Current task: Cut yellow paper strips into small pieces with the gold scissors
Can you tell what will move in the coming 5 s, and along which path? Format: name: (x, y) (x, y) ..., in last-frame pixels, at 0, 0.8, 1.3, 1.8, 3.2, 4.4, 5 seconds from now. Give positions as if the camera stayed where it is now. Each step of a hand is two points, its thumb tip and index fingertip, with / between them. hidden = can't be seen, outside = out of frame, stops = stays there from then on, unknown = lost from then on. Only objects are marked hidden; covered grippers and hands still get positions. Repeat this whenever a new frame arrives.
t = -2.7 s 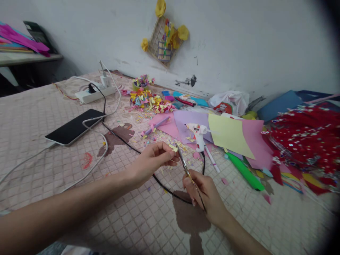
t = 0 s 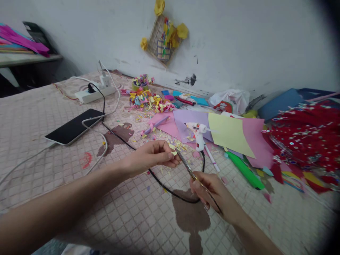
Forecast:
gold scissors: (193, 176) (192, 176) (190, 175) (190, 174) (193, 161) (199, 187) (201, 189)
small yellow paper strip: (173, 149) (173, 149) (173, 148) (173, 148) (180, 170) (174, 162) (173, 164)
left hand: (177, 156)/(172, 158) (177, 156)/(172, 158) (177, 153)/(172, 157) (176, 153)/(172, 157) (184, 172)/(179, 172) (176, 162)/(171, 162) (176, 164)/(171, 164)
right hand: (191, 181)/(199, 196) (191, 180)/(196, 196) (189, 177)/(194, 193) (187, 177)/(195, 193) (185, 173)/(185, 176) (197, 190)/(201, 205) (196, 195)/(206, 207)

